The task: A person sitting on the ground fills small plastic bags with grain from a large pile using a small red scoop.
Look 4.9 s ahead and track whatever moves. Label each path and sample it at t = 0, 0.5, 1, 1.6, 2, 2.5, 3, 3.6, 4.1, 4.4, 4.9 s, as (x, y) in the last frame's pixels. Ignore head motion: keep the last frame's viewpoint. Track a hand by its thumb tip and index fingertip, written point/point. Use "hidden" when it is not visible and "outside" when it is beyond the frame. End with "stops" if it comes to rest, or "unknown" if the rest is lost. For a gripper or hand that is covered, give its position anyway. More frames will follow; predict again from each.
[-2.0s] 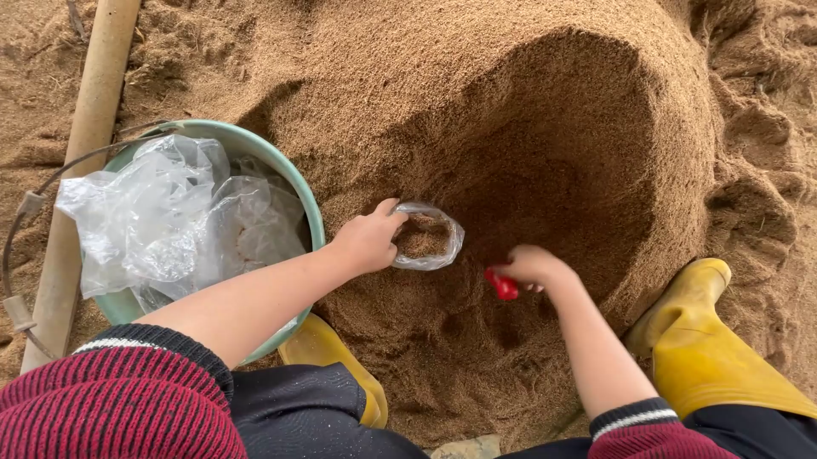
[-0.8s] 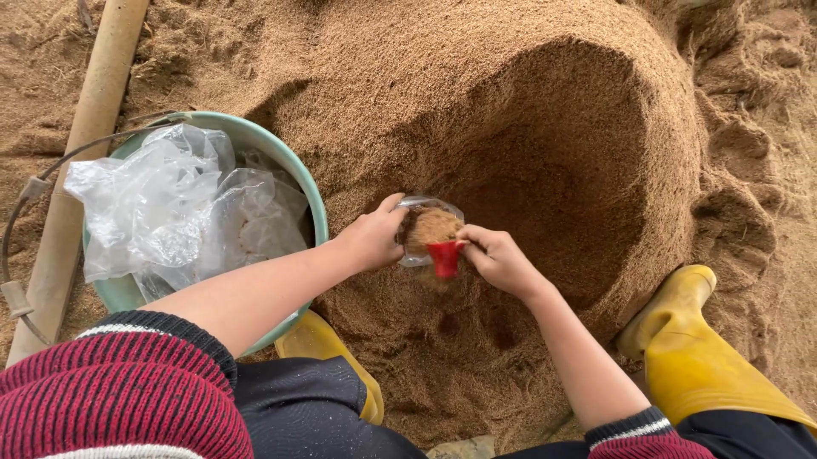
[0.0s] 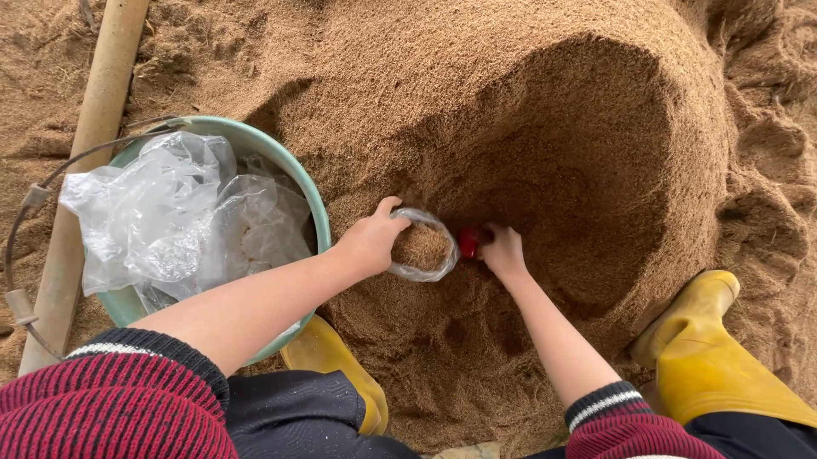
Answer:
small red scoop: (468, 242) (476, 230) (439, 264) (488, 249) (464, 254) (467, 253) (478, 241) (488, 260) (479, 253) (493, 273) (477, 282)
small clear plastic bag of grain: (423, 246) (421, 249) (428, 234) (430, 232) (432, 244) (434, 251) (441, 253) (438, 261) (438, 256) (440, 256) (450, 269)
left hand: (379, 245)/(405, 222) (387, 258)/(411, 230) (397, 254)/(411, 215) (400, 251)/(409, 219) (414, 237)/(425, 236) (402, 241)/(423, 240) (432, 241)/(410, 216) (409, 250)/(420, 235) (422, 257)/(416, 233) (414, 260)/(411, 238) (452, 259)/(431, 259)
right hand: (474, 240)/(475, 241) (487, 238)/(488, 243) (451, 250)/(449, 258) (504, 226)/(499, 232) (476, 225)/(469, 238) (470, 219)/(468, 247) (489, 205)/(479, 232) (493, 213)/(488, 252) (496, 215)/(490, 241) (493, 233)/(497, 262) (471, 248)/(470, 263)

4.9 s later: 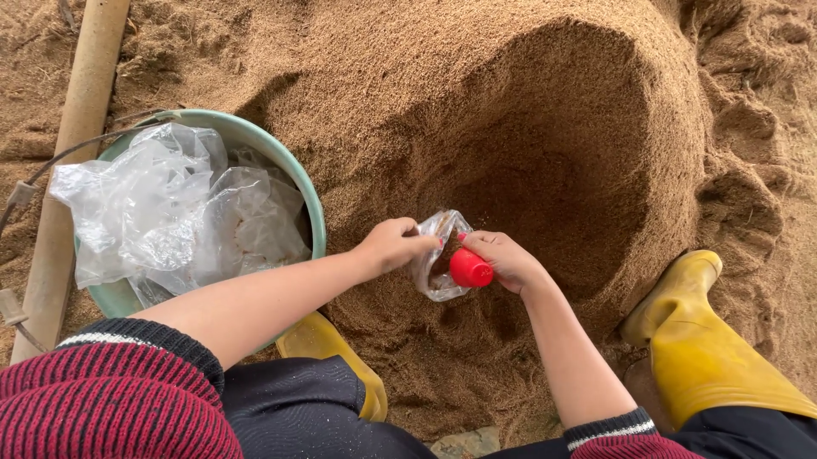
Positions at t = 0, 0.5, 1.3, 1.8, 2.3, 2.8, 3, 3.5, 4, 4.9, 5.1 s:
small red scoop: (470, 268) (474, 247) (453, 213) (466, 210) (431, 247) (402, 204) (418, 199) (453, 199) (440, 248) (467, 199) (470, 201)
small clear plastic bag of grain: (443, 256) (426, 250) (425, 256) (424, 248) (422, 239) (420, 277) (422, 267) (431, 247) (429, 249) (419, 239) (422, 238)
left hand: (444, 246)/(424, 248) (396, 250)/(391, 231) (390, 243)/(404, 254) (400, 247)/(417, 227) (401, 244)/(417, 216) (396, 277)/(398, 265) (395, 269)/(405, 255) (404, 254)/(413, 230) (404, 252)/(417, 222) (389, 242)/(403, 208) (391, 239)/(407, 203)
right hand: (462, 236)/(462, 250) (488, 209)/(479, 230) (469, 209)/(459, 207) (484, 221)/(477, 226) (448, 228)/(442, 238) (412, 195)/(418, 191) (428, 194)/(426, 192) (467, 206)/(464, 213) (455, 232)/(453, 238) (474, 212)/(471, 217) (483, 210)/(479, 223)

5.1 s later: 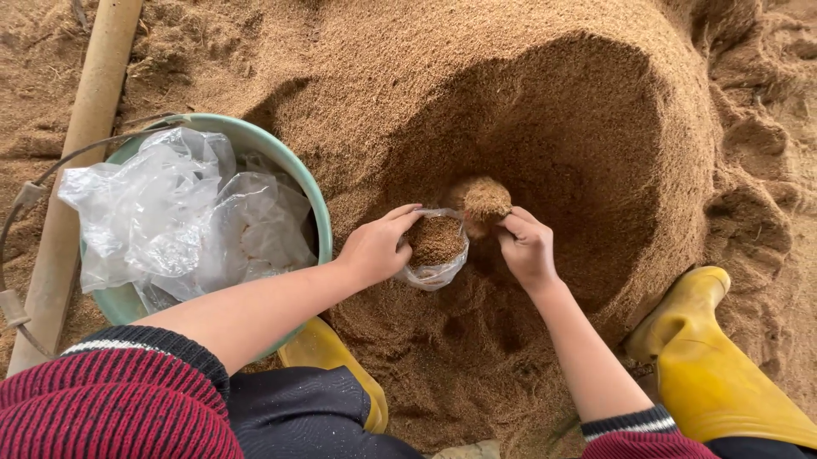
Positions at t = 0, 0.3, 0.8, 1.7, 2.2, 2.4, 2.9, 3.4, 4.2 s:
small red scoop: (483, 212) (469, 254) (462, 244) (491, 211) (485, 242) (471, 269) (460, 238) (479, 277) (531, 293)
small clear plastic bag of grain: (433, 247) (435, 249) (435, 250) (441, 251) (442, 249) (441, 248) (435, 244) (438, 238) (476, 249)
left hand: (401, 248)/(418, 212) (406, 246)/(421, 215) (402, 246)/(423, 219) (411, 256)/(430, 215) (412, 258)/(430, 211) (413, 258)/(428, 211) (408, 254)/(424, 207) (418, 245)/(427, 204) (440, 236)/(465, 218)
right hand: (495, 222)/(491, 234) (488, 251)/(483, 253) (474, 219)/(467, 229) (497, 224)/(487, 228) (503, 238)/(494, 249) (478, 253)/(462, 260) (465, 215)/(453, 220) (462, 239)/(453, 248) (492, 252)/(506, 267)

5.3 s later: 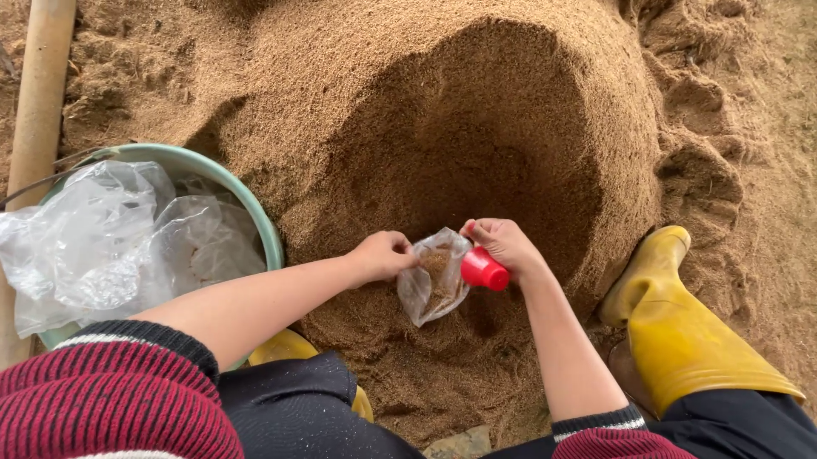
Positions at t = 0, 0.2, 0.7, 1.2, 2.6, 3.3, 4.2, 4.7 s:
small red scoop: (484, 269) (485, 261) (450, 265) (447, 253) (392, 212) (452, 212) (401, 188) (427, 176)
small clear plastic bag of grain: (433, 275) (402, 258) (386, 240) (383, 242) (379, 235) (368, 229) (375, 237) (375, 231)
left hand: (417, 264)/(407, 261) (385, 239)/(375, 241) (353, 208)/(349, 205) (352, 201)/(348, 196) (363, 224)/(397, 191) (346, 225)/(365, 191) (352, 220)/(375, 189) (351, 222)/(377, 192)
right hand: (460, 221)/(462, 238) (473, 235)/(473, 227) (461, 293)/(450, 254) (448, 240)/(462, 260) (396, 225)/(395, 199) (435, 217)/(452, 214) (382, 214)/(401, 172) (410, 190)/(434, 163)

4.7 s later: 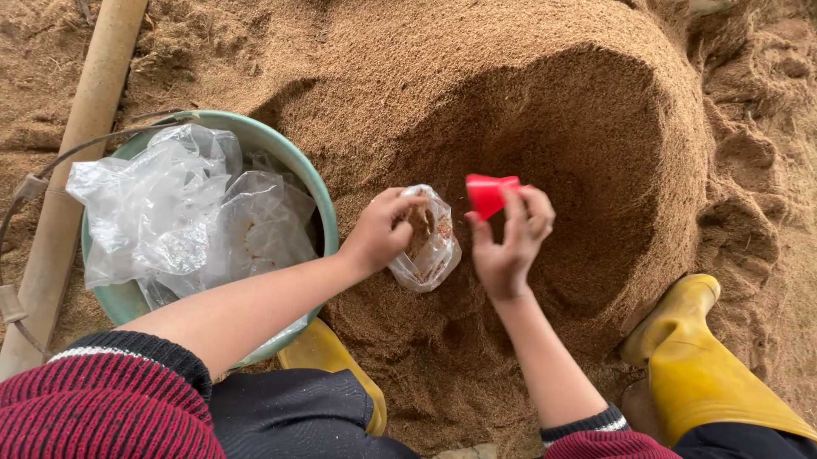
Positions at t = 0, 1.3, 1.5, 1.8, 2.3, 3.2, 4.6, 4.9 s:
small red scoop: (489, 195) (453, 210) (427, 226) (512, 195) (491, 200) (446, 210) (465, 220) (473, 196)
right hand: (468, 205)/(499, 184) (436, 229)/(463, 194) (423, 241)/(431, 220) (489, 208)/(525, 189) (461, 203)/(468, 206) (439, 227)/(468, 193) (470, 193)/(476, 217) (494, 188)/(478, 200)

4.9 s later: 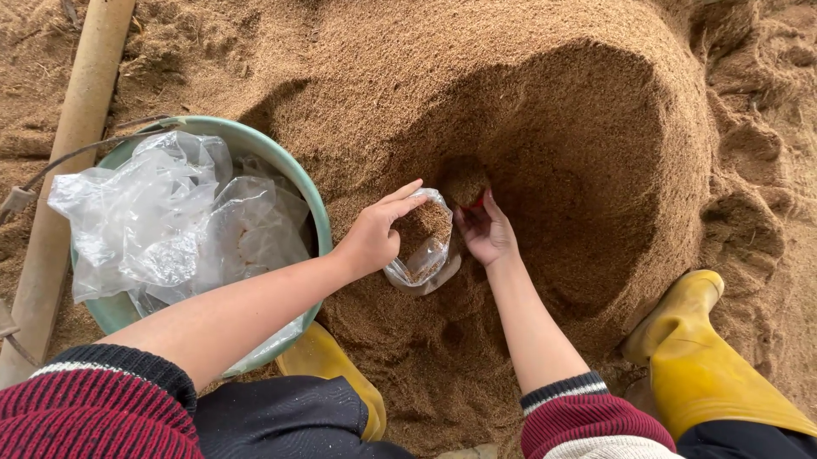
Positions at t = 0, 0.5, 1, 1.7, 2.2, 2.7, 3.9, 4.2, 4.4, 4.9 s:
small red scoop: (472, 195) (460, 205) (476, 206) (476, 233) (518, 222) hidden (444, 225) (492, 209) (532, 220) hidden
left hand: (387, 233)/(428, 196) (383, 227)/(423, 196) (382, 226)/(424, 194) (384, 225)/(426, 198) (386, 223)/(426, 198) (378, 222)/(405, 186) (388, 234)/(418, 192) stops
right hand: (494, 187)/(478, 199) (455, 223)/(472, 191) (467, 221)/(502, 190) (482, 232)/(467, 234) (526, 223)/(513, 211) (498, 234)/(501, 254) (419, 240)/(445, 209) (454, 217)/(498, 197) (499, 208)/(543, 210) (477, 192)/(501, 220)

